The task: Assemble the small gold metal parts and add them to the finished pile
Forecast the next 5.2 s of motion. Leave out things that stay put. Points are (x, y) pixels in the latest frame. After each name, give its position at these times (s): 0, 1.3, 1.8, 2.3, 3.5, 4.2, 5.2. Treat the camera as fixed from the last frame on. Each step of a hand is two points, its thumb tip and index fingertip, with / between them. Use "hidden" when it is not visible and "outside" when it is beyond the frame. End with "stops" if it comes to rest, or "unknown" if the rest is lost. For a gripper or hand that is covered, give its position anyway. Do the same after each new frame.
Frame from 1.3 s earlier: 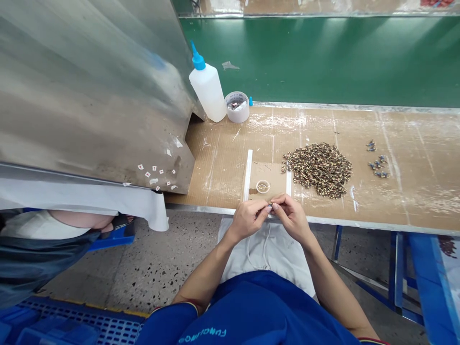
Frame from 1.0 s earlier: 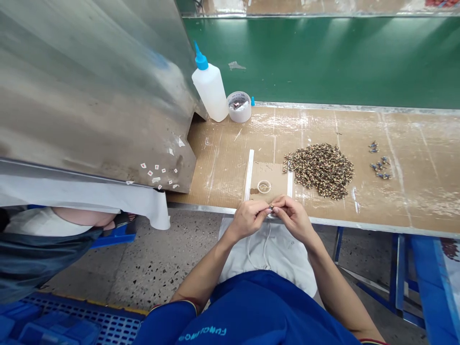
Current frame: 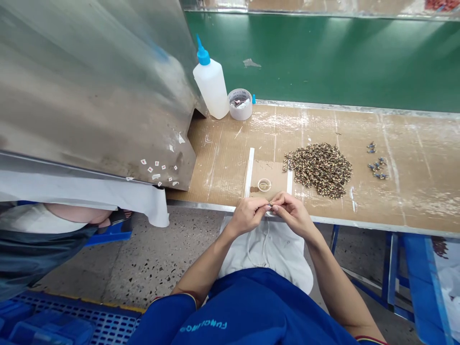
small gold and blue metal assembly: (270, 204) (396, 182) stops
thin glue applicator stick: hidden hidden hidden hidden (267, 183) (270, 180) (264, 195)
left hand: (270, 204)/(263, 216) (147, 163)/(143, 155) unknown
right hand: (272, 205)/(274, 211) (393, 185)/(407, 186) unknown

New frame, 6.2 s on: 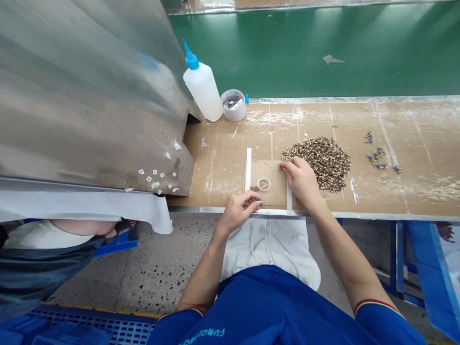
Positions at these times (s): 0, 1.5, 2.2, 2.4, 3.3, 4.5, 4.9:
small dark blue part: (259, 201) (261, 199) (262, 200) (262, 200) (261, 202) (380, 157) hidden
small gold metal part: (281, 165) (272, 194) (264, 198) (264, 199) (264, 202) (382, 158) hidden
right hand: (285, 166)/(278, 169) (270, 197)/(270, 198) (264, 200)/(265, 199) (262, 201)/(263, 201) (264, 203)/(265, 204) (388, 153)/(386, 156) (396, 184)/(388, 183)

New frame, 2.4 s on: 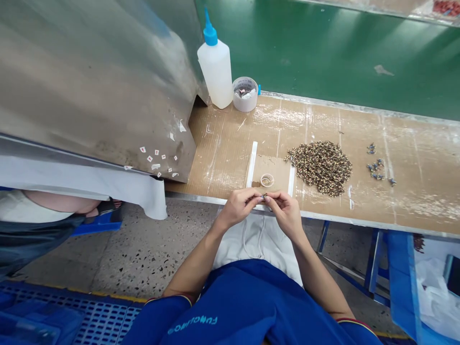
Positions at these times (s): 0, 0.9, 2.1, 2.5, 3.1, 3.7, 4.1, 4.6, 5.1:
small dark blue part: (262, 196) (262, 199) (377, 169) hidden hidden hidden hidden hidden hidden
small gold metal part: (265, 196) (265, 199) (379, 170) hidden hidden hidden hidden hidden hidden
small dark blue part: hidden hidden hidden hidden hidden (161, 224) (236, 205) (260, 199) (262, 200)
right hand: (264, 197)/(263, 198) (266, 200)/(265, 201) (386, 165)/(383, 169) (389, 195)/(381, 193) (387, 198)/(383, 199) (383, 194)/(387, 205) (381, 200)/(380, 205) (273, 183)/(269, 184) (268, 176)/(265, 182)

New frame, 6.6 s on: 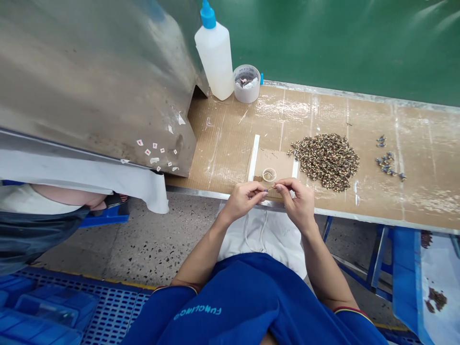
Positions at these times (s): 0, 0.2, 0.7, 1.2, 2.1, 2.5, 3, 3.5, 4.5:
small gold metal part: hidden hidden hidden hidden hidden hidden hidden (314, 173) (276, 191)
thin glue applicator stick: (271, 188) (269, 188) (269, 188) (269, 173) (270, 185) (268, 186) (269, 172) hidden hidden
right hand: (276, 183)/(273, 188) (276, 184)/(272, 188) (274, 188)/(269, 192) (274, 171)/(269, 174) (275, 182)/(271, 186) (273, 184)/(268, 187) (274, 172)/(269, 171) (316, 177)/(310, 175) (276, 191)/(276, 192)

